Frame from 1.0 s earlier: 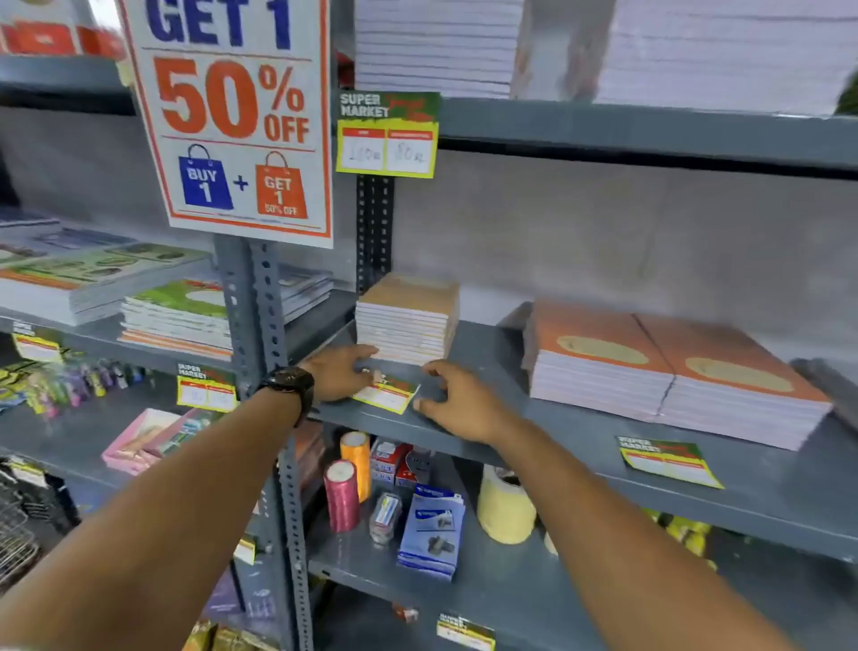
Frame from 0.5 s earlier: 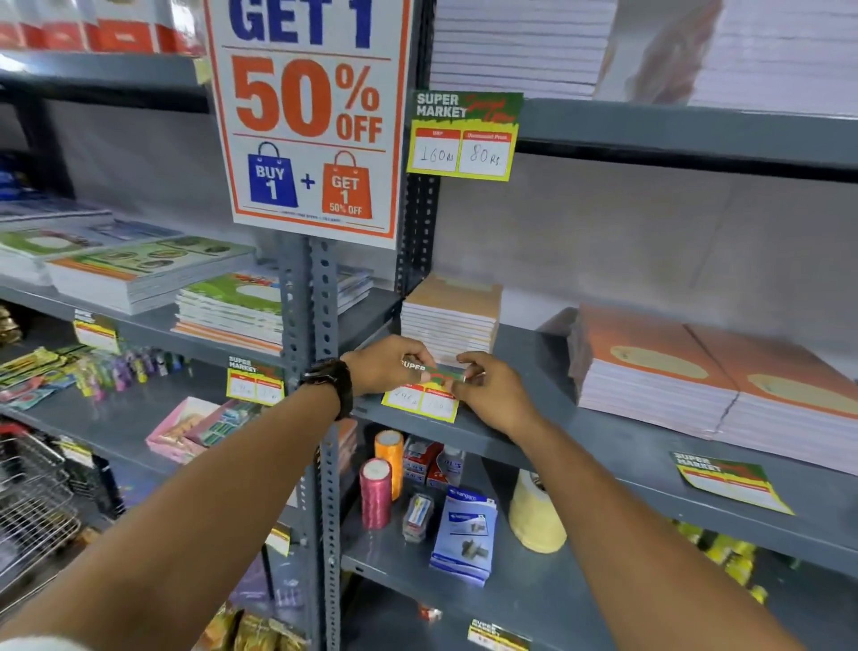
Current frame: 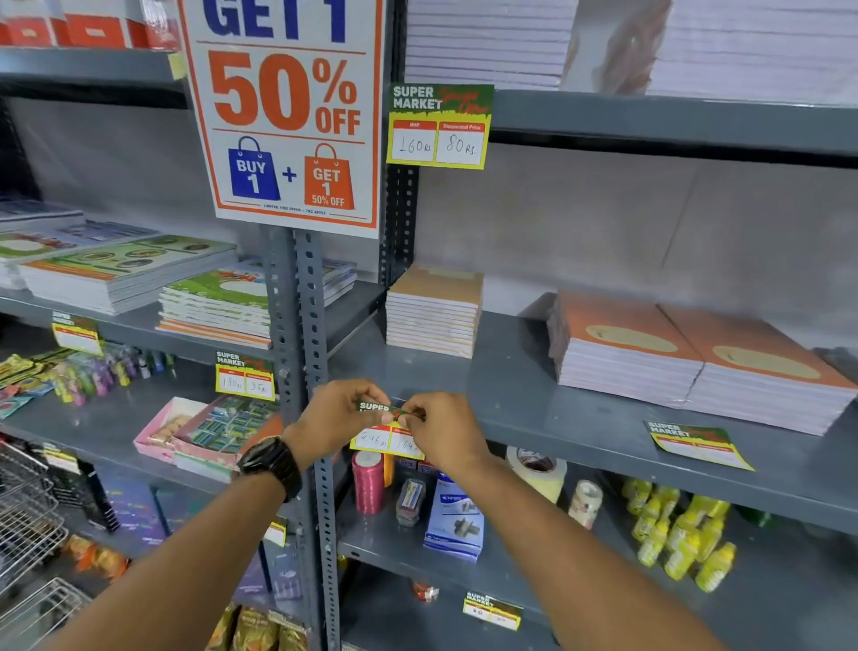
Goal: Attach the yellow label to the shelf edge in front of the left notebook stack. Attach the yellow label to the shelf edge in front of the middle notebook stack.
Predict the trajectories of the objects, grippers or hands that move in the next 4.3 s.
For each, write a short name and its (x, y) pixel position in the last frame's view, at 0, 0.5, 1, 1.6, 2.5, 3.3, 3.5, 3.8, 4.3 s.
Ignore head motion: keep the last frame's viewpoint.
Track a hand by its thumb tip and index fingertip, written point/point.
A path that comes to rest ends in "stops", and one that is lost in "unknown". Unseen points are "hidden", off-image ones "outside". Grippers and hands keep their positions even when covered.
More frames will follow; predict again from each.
yellow and green price label: (698, 444) (698, 444) (698, 444) (698, 444) (683, 436) (747, 467) (741, 500) (721, 509) (716, 503)
left hand: (391, 421)/(388, 411) (394, 409)/(391, 403) (382, 398)/(377, 395) (366, 392)/(375, 396) (591, 404)/(594, 386) (731, 450)/(735, 443) (727, 486)/(728, 475) (713, 497)/(704, 484) (707, 493)/(699, 467)
right hand: (404, 414)/(401, 414) (408, 404)/(410, 407) (407, 413)/(409, 397) (411, 410)/(410, 396) (670, 422)/(670, 404) (754, 453)/(753, 455) (752, 491)/(747, 492) (735, 500)/(734, 493) (733, 498)/(729, 492)

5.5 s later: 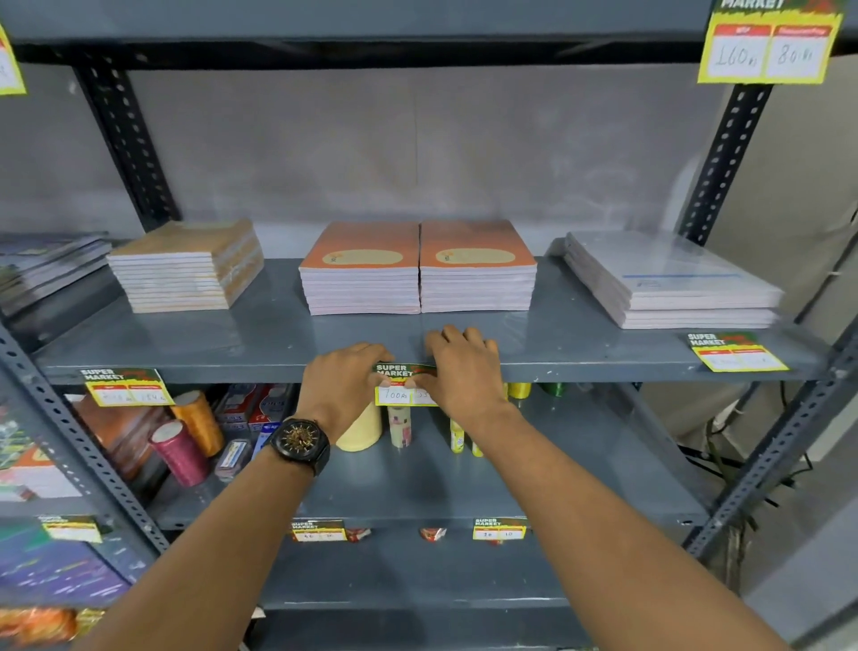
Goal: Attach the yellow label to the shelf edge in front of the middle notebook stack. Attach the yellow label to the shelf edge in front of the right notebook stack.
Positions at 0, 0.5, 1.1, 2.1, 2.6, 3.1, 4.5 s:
yellow and green price label: (405, 385) (407, 386) (424, 388) stops
yellow and green price label: (735, 353) (735, 353) (735, 353) (732, 351) (767, 391) (743, 392) (733, 387)
left hand: (384, 374)/(389, 360) (382, 379)/(388, 361) (424, 348)/(412, 324) (725, 351)/(697, 315) (755, 377)/(744, 379) (736, 372)/(714, 374) (709, 361)/(693, 358)
right hand: (411, 378)/(433, 349) (424, 379)/(433, 357) (513, 355)/(520, 337) (751, 360)/(748, 323) (764, 385)/(761, 373) (749, 377)/(757, 375) (751, 374)/(747, 355)

